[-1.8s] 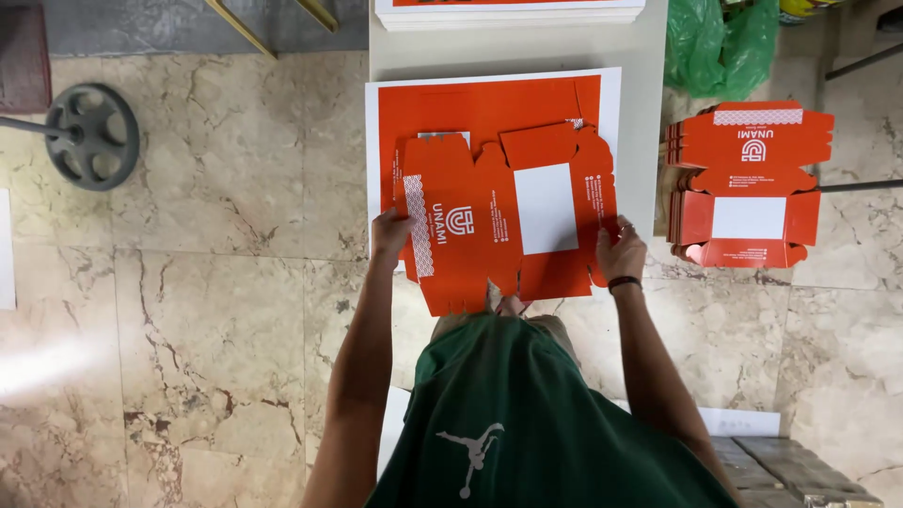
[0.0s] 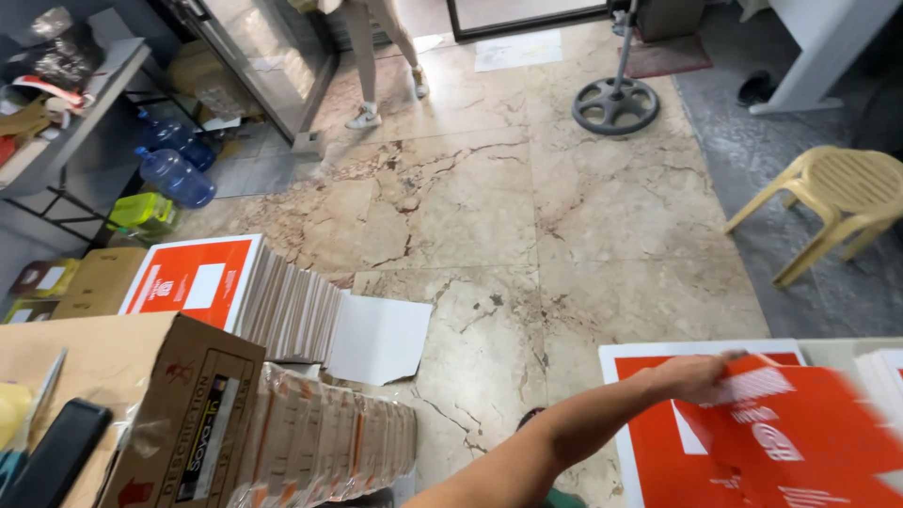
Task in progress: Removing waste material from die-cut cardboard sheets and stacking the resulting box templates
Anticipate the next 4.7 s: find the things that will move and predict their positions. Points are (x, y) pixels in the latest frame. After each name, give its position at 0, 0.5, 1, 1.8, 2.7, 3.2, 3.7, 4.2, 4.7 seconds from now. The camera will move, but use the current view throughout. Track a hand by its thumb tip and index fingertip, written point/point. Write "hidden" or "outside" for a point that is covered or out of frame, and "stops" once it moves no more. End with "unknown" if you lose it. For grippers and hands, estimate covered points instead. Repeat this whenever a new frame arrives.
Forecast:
bunch of orange box templates: (790, 440) hidden hidden outside outside outside outside stops
left hand: (723, 396)/(746, 351) (757, 435)/(811, 416) (463, 450)/(467, 455) outside outside/(421, 491) outside/(446, 499) (438, 505)/outside (539, 419)/(548, 410) (522, 361)/(525, 352)

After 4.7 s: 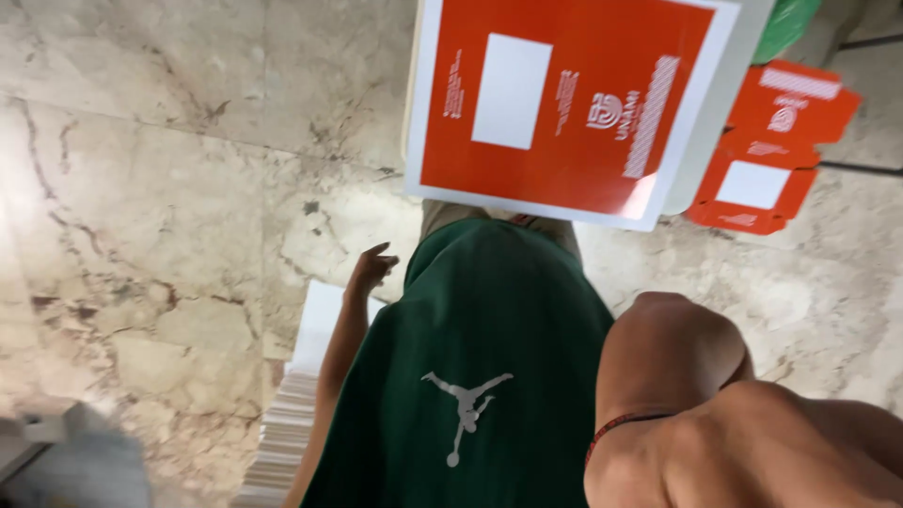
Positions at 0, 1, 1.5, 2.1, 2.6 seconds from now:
bunch of orange die-cut sheets with white borders: (562, 102) (562, 102) (545, 110) stops
left hand: (399, 258)/(387, 244) (383, 192)/(370, 175) (406, 151)/(378, 136) (394, 153)/(385, 141) (420, 151)/(408, 140)
right hand: (581, 403)/(585, 388) (673, 214)/(675, 217) (629, 206)/(647, 197) (629, 203)/(640, 210) (623, 203)/(640, 211)

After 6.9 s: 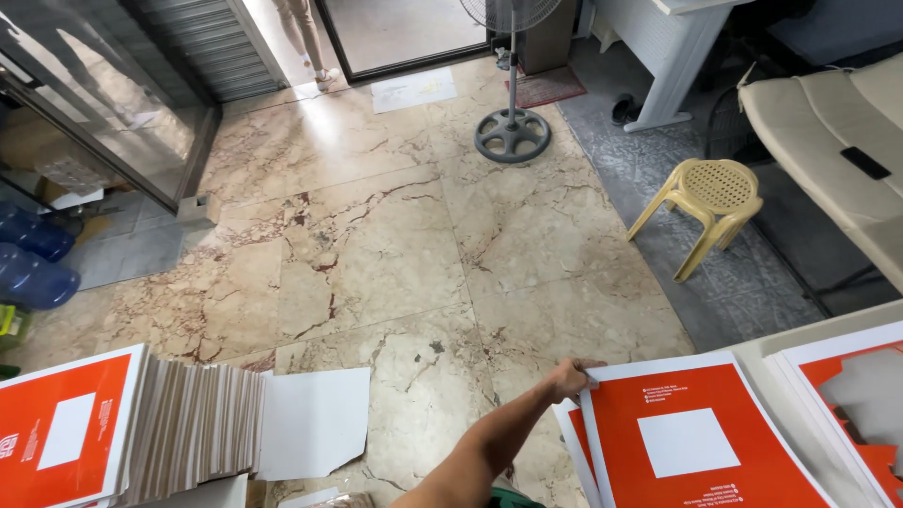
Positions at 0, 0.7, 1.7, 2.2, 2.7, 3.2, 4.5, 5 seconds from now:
bunch of orange die-cut sheets with white borders: (705, 483) outside outside outside outside outside outside outside
left hand: (601, 382)/(607, 363) (535, 428)/(540, 409) outside outside outside outside outside outside
right hand: (703, 492)/(689, 468) outside outside outside outside outside outside outside

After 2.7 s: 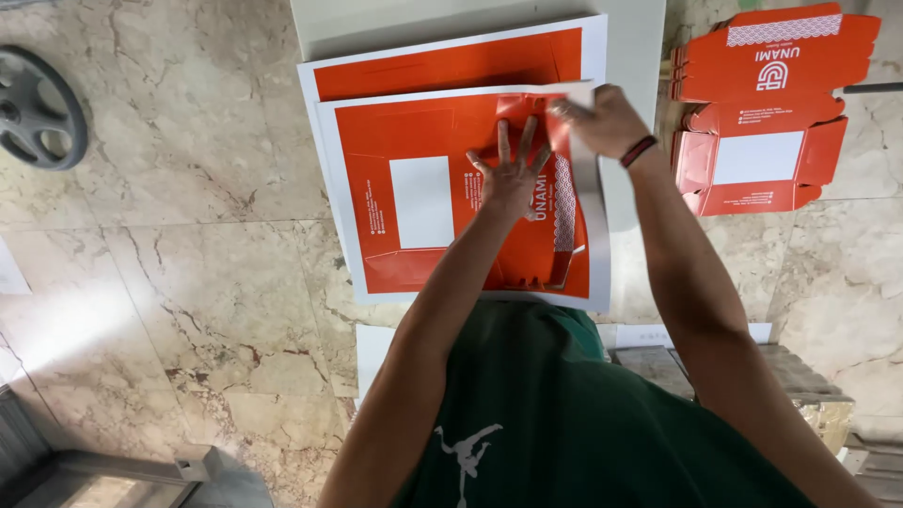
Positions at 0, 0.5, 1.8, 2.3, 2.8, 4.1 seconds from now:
bunch of orange die-cut sheets with white borders: (468, 195) (459, 193) (489, 204) (480, 204) (485, 209) (497, 199)
left hand: (538, 223)/(549, 141) (509, 215)/(539, 155) (476, 256)/(532, 256) (494, 276)/(536, 224) (501, 250)/(522, 222) (371, 144)/(373, 89)
right hand: (552, 100)/(588, 131) (673, 165)/(670, 167) (506, 277)/(500, 288) (512, 279)/(500, 290) (514, 289)/(501, 292) (479, 287)/(482, 277)

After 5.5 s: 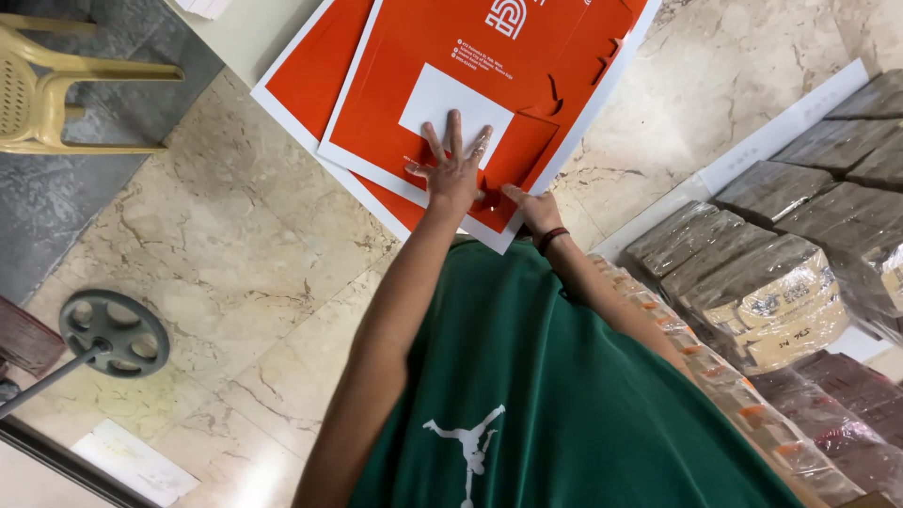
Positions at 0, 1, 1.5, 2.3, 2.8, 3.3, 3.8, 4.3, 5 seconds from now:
bunch of orange die-cut sheets with white borders: (487, 68) (490, 81) (553, 111) (448, 116) (445, 121) (448, 110) (445, 109) (461, 100) (465, 92)
left hand: (473, 193)/(487, 125) (393, 115)/(351, 77) (474, 184)/(431, 144) (366, 172)/(313, 164) (569, 141)/(551, 79) (591, 116)/(559, 45) (553, 146)/(548, 62) (576, 115)/(565, 26) (547, 126)/(519, 44)
right hand: (500, 178)/(511, 195) (522, 177)/(521, 182) (687, 128)/(704, 128) outside (581, 74)/(598, 102) (561, 60)/(614, 51) (599, 132)/(582, 133) (595, 95)/(587, 126) (597, 76)/(585, 78)

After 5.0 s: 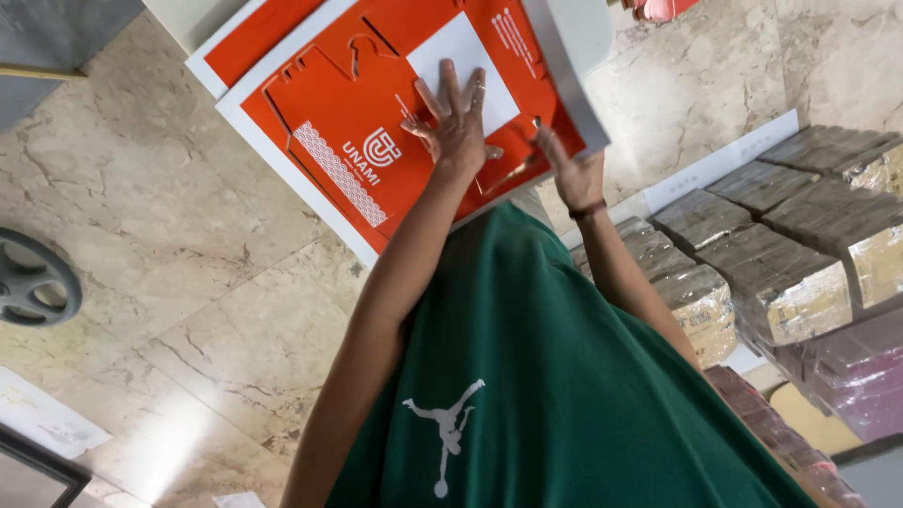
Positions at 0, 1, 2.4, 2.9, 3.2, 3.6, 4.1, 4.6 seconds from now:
left hand: (498, 154)/(478, 69) (451, 175)/(442, 102) (437, 162)/(446, 99) (354, 234)/(300, 233) (381, 228)/(337, 233) (370, 222)/(337, 234) (362, 219)/(341, 234) (362, 218)/(333, 231)
right hand: (543, 130)/(534, 125) (467, 180)/(489, 211) (474, 184)/(468, 185) (578, 118)/(587, 141) (558, 96)/(588, 73) (566, 101)/(581, 73) (546, 50)/(573, 40) (553, 59)/(570, 35)

